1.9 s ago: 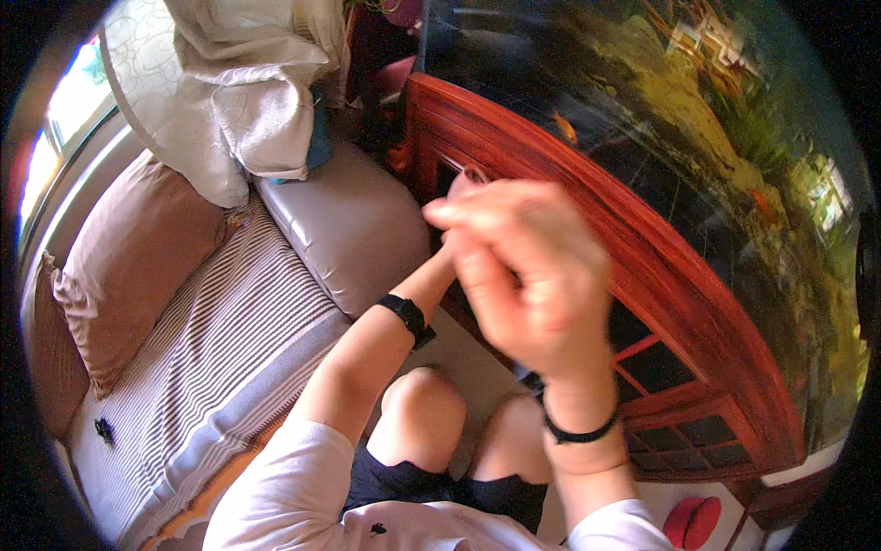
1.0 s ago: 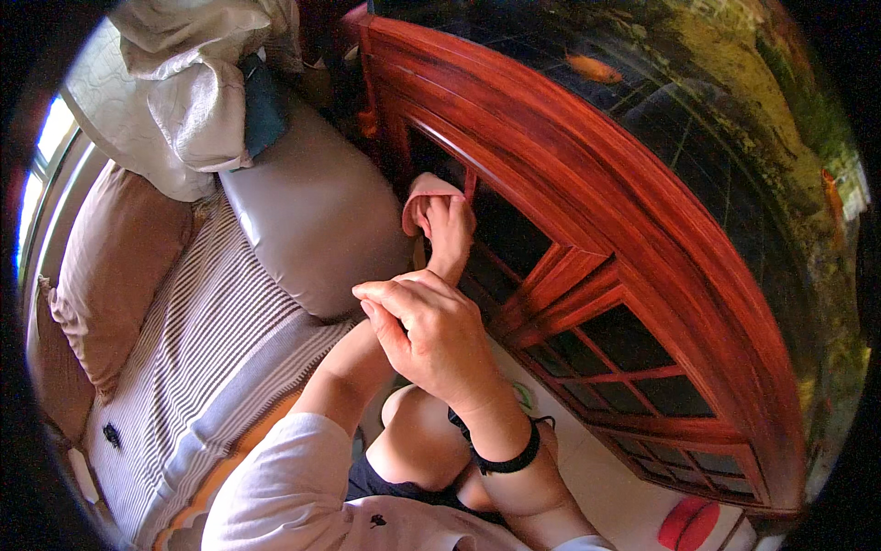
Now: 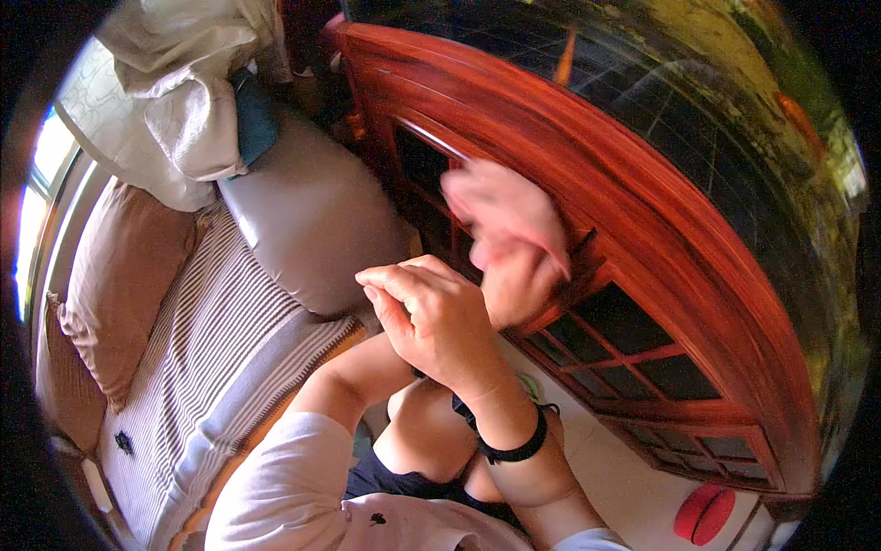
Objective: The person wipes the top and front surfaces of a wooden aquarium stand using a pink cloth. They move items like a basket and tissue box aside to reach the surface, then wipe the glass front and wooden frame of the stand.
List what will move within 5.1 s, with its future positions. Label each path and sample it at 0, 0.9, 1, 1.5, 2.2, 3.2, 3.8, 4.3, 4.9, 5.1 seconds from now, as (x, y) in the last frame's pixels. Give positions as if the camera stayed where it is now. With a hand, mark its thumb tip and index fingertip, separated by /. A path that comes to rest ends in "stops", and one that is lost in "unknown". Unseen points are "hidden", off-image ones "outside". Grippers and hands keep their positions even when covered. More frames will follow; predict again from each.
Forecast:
pink cloth: (507, 209) (574, 281) (573, 281) (532, 272) (468, 221) (409, 169) (442, 240) (443, 225) (472, 262) (525, 243)
left hand: (547, 249)/(537, 221) (559, 276)/(571, 252) (557, 286)/(572, 264) (551, 286)/(554, 257) (495, 264)/(495, 242) (443, 178)/(426, 166) (449, 243)/(448, 234) (457, 232)/(450, 218) (480, 271)/(473, 266) (495, 261)/(508, 225)
right hand: (374, 289)/(370, 278) (354, 311)/(356, 301) (356, 309)/(359, 300) (346, 318)/(347, 306) (351, 302)/(358, 294) (368, 304)/(368, 290) (352, 305)/(354, 296) (352, 309)/(358, 299) (345, 312)/(356, 307) (394, 292)/(427, 241)

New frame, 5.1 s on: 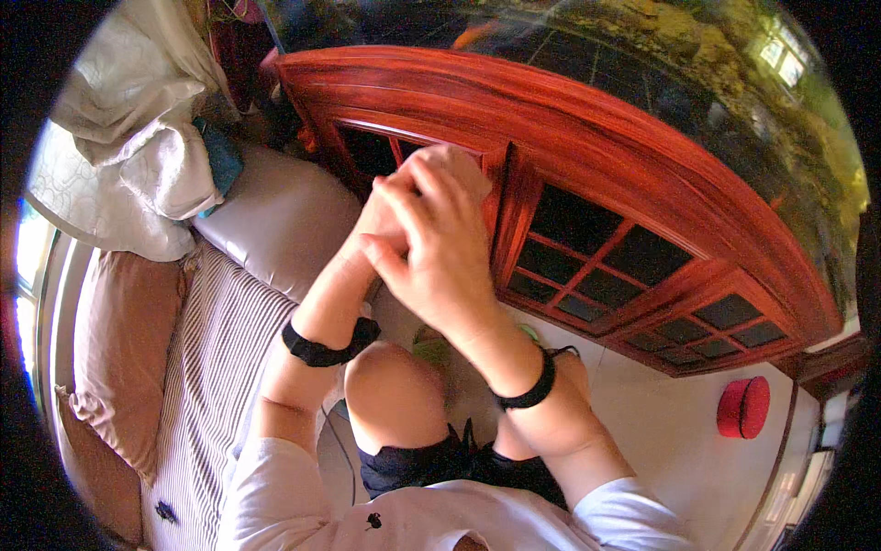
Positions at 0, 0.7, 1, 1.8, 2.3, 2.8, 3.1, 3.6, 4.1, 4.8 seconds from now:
pink cloth: (461, 168) (558, 142) (515, 211) (538, 221) (582, 221) (577, 220) (629, 242) (594, 266) (625, 265) (572, 278)
left hand: (445, 191)/(447, 166) (582, 451)/(592, 412) (596, 289)/(584, 282) (516, 133)/(527, 125) (512, 140)/(519, 133) (512, 134)/(517, 129) (513, 134)/(518, 130) (522, 138)/(521, 134) (525, 143)/(532, 142) (523, 143)/(529, 139)
right hand: (374, 230)/(389, 181) (557, 188)/(540, 167) (524, 241)/(505, 217) (536, 249)/(528, 232) (582, 239)/(580, 220) (581, 246)/(570, 220) (640, 260)/(633, 241) (599, 278)/(591, 266) (627, 279)/(623, 270) (578, 279)/(576, 267)

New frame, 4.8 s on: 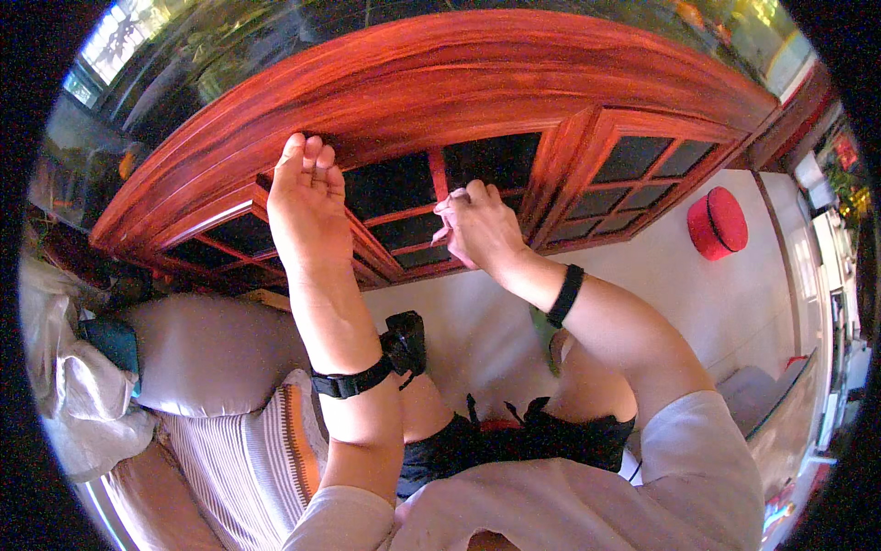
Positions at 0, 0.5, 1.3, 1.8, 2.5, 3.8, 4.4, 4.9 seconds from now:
pink cloth: (452, 227) (411, 178) (410, 254) (412, 245) (359, 202) (593, 64) (545, 145) (611, 125)
left hand: (289, 149)/(298, 137) (290, 150)/(300, 137) (286, 151)/(293, 138) (291, 149)/(302, 134) (287, 153)/(296, 141) (285, 128)/(288, 115) (341, 129)/(346, 115) (539, 73)/(550, 67)
right hand: (458, 225)/(448, 214) (442, 203)/(427, 176) (404, 221)/(402, 206) (407, 231)/(399, 209) (357, 195)/(358, 179) (544, 77)/(542, 36) (492, 154)/(498, 138) (569, 129)/(577, 95)

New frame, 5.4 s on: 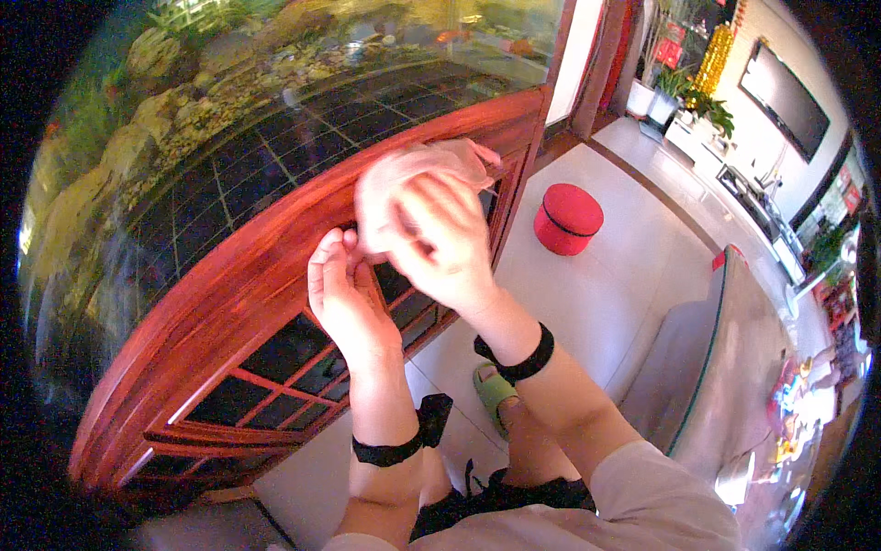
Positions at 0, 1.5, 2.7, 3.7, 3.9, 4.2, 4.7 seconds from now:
pink cloth: (420, 176) (527, 161) (464, 271) (509, 199) (514, 191) (516, 191) (433, 246)
left hand: (334, 244)/(334, 231) (387, 231)/(386, 221) (354, 246)/(353, 232) (351, 242)/(357, 230) (347, 243)/(353, 232) (341, 250)/(350, 234) (339, 249)/(336, 237)
right hand: (389, 226)/(392, 185) (502, 160)/(499, 158) (479, 240)/(477, 244) (500, 188)/(488, 193) (499, 185)/(503, 183) (508, 188)/(509, 186) (410, 264)/(412, 249)

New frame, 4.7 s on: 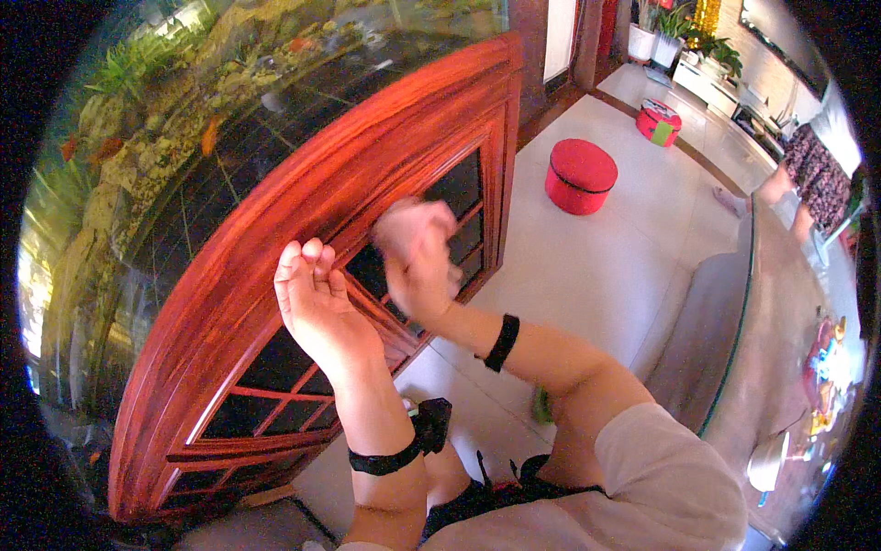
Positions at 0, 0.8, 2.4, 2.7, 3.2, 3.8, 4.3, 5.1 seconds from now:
pink cloth: (413, 227) (428, 212) (472, 201) (458, 170) (431, 130) (417, 133) (420, 184) (406, 197)
left hand: (293, 258)/(292, 244) (250, 295)/(250, 281) (273, 277)/(270, 266) (308, 235)/(311, 225) (293, 189)/(300, 183) (285, 138)/(294, 131) (307, 160)/(311, 156) (348, 203)/(350, 195)
right hand: (392, 252)/(389, 235) (411, 231)/(401, 227) (463, 196)/(463, 198) (447, 161)/(449, 162) (419, 128)/(424, 128) (408, 126)/(413, 133) (437, 155)/(428, 158) (387, 212)/(386, 207)

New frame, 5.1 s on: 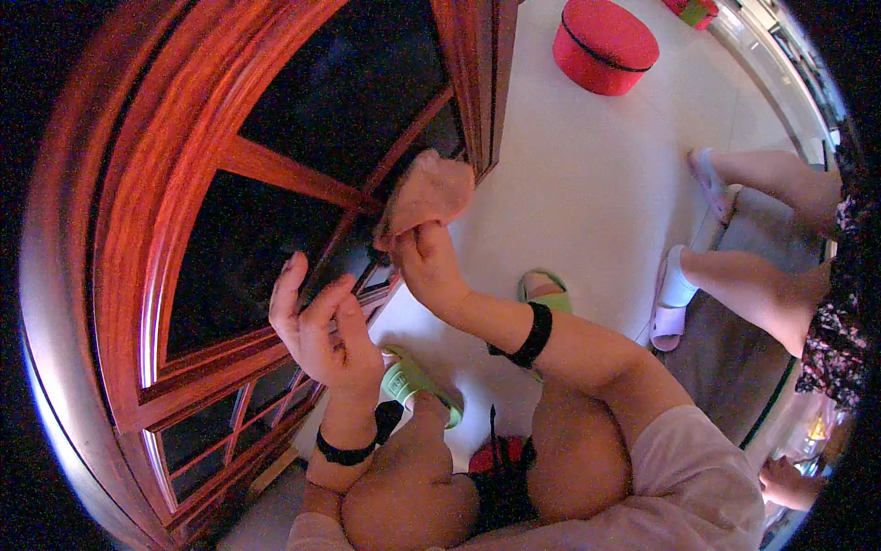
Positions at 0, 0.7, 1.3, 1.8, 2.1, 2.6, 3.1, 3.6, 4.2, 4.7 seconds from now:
pink cloth: (428, 193) (481, 199) (473, 206) (606, 69) (543, 108) (478, 208) (474, 224) (438, 284) (406, 273) (383, 252)
left hand: (343, 293)/(344, 277) (396, 301)/(399, 290) (412, 291)/(418, 277) (409, 297)/(413, 286) (415, 303)/(421, 289) (419, 303)/(426, 289) (351, 466)/(349, 450) unknown
right hand: (395, 229)/(392, 219) (488, 176)/(471, 199) (469, 197)/(473, 183) (558, 85)/(570, 55) (524, 120)/(531, 92) (476, 191)/(469, 201) (460, 227)/(460, 203) (435, 294)/(430, 238) (418, 236)/(397, 241) (398, 236)/(390, 204)

